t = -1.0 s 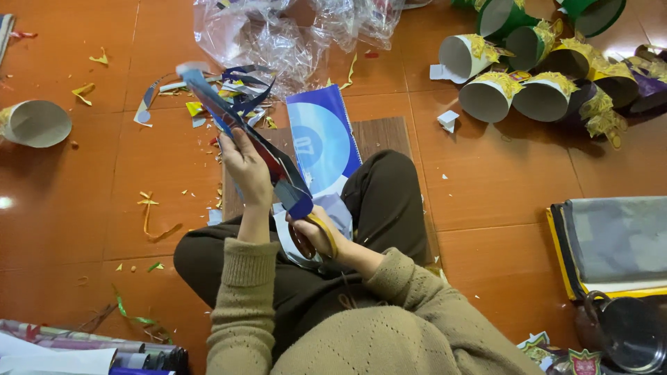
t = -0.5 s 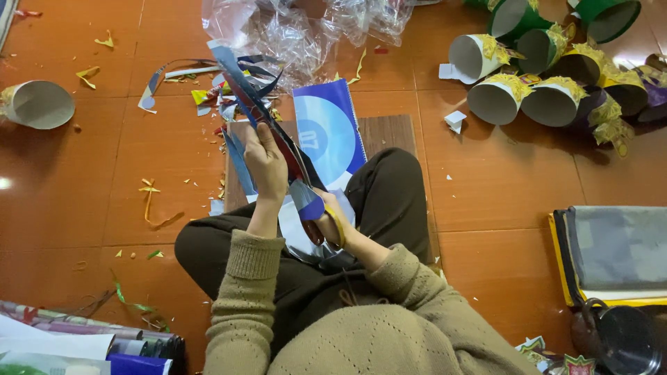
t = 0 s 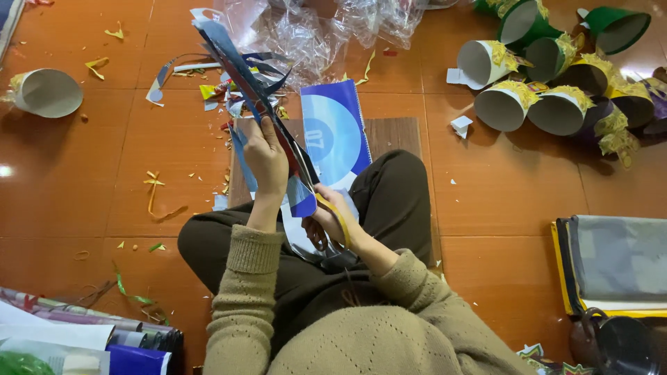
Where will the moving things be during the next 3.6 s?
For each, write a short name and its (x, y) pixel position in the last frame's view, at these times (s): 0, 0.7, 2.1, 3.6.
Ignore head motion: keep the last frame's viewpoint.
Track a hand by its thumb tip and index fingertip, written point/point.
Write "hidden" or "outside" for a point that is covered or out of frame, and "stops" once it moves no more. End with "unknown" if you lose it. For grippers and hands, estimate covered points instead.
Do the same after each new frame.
blue and red printed paper cutout: (261, 104) (294, 119) (303, 151) (245, 138)
yellow-handled scissors: (319, 200) (323, 193) (321, 191) (305, 91)
blue paper offcut: (301, 198) (303, 241) (303, 241) hidden
left hand: (264, 121)/(271, 124) (297, 127)/(308, 144) (292, 123)/(299, 142) (223, 85)/(227, 101)
right hand: (302, 206)/(300, 202) (308, 192)/(304, 182) (307, 196)/(305, 197) (308, 89)/(311, 86)

